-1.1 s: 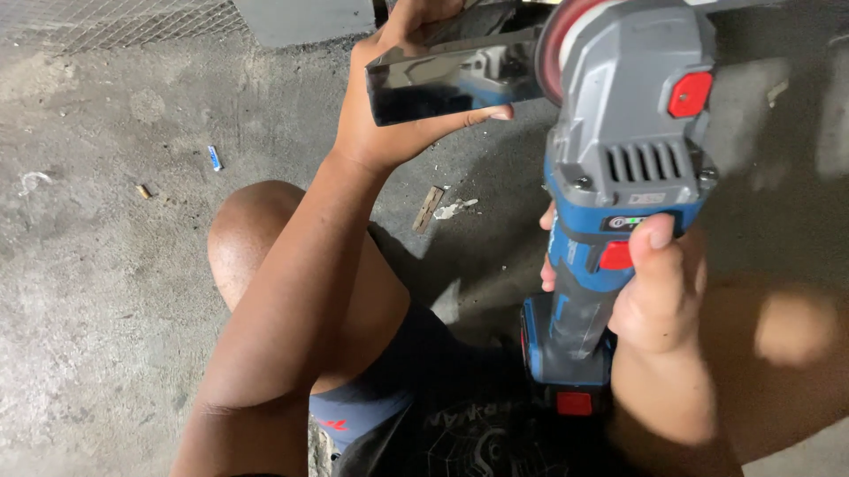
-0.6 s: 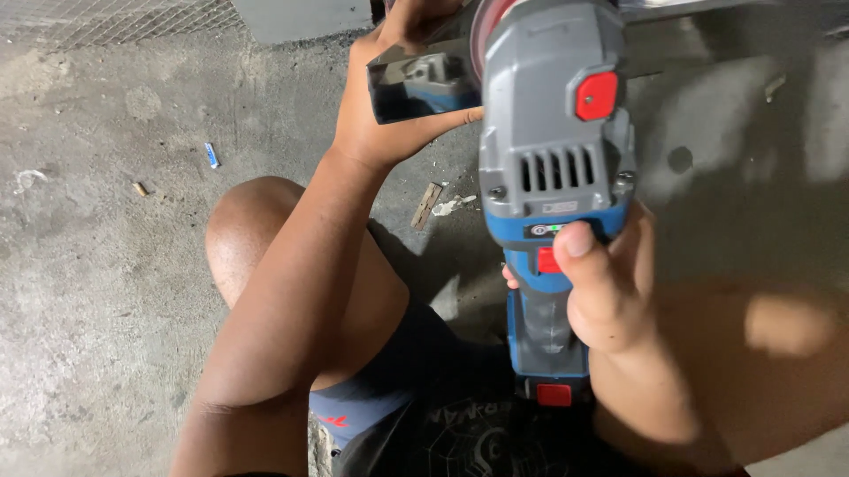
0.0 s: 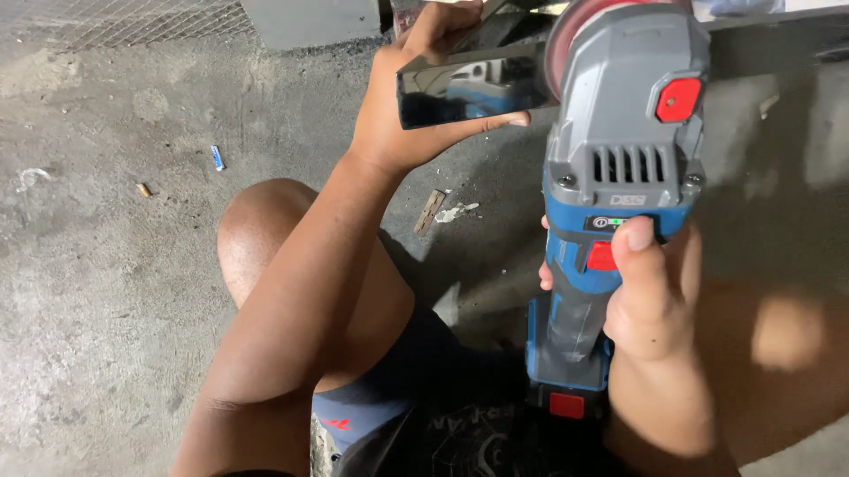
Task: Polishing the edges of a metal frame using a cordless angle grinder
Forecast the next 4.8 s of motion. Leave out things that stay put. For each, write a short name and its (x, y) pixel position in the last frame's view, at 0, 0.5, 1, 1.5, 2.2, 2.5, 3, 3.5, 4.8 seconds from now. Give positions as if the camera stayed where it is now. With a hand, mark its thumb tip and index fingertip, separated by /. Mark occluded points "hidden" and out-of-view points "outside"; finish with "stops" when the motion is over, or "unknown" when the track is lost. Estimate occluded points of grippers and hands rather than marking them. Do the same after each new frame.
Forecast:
blue and gray cordless angle grinder: (617, 196) (490, 215) (565, 212) (483, 224) (462, 225) (550, 215) (730, 218) (727, 224) (667, 218)
shiny metal frame: (501, 77) (591, 73) (469, 85) (578, 77) (566, 70) (429, 83) (531, 70) (521, 73) (517, 81)
left hand: (527, 130)/(472, 14) (485, 98)/(481, 44) (523, 129)/(484, 22) (488, 98)/(479, 28) (481, 97)/(467, 45) (499, 120)/(462, 17) (512, 135)/(462, 8) (509, 128)/(455, 6) (522, 132)/(469, 19)
right hand: (626, 227)/(598, 173) (499, 260)/(487, 200) (569, 254)/(547, 212) (499, 265)/(481, 205) (476, 271)/(462, 202) (566, 257)/(537, 209) (789, 269)/(698, 189) (763, 274)/(677, 202) (670, 275)/(649, 219)

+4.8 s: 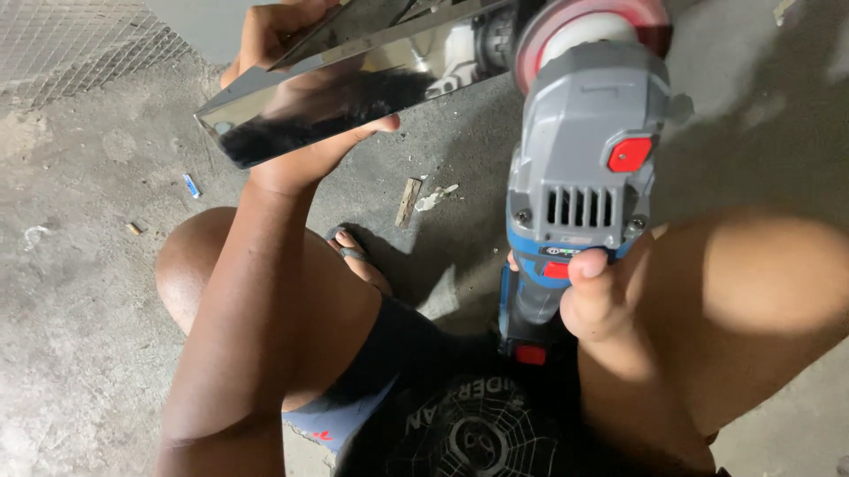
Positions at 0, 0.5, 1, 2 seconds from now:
blue and gray cordless angle grinder: (578, 192) (605, 185) (561, 202) (577, 188)
left hand: (409, 126)/(322, 15) (415, 129)/(357, 50) (424, 117)/(350, 51) (414, 101)/(331, 7)
right hand: (582, 256)/(568, 194) (615, 240)/(577, 178) (576, 278)/(551, 184) (591, 264)/(543, 173)

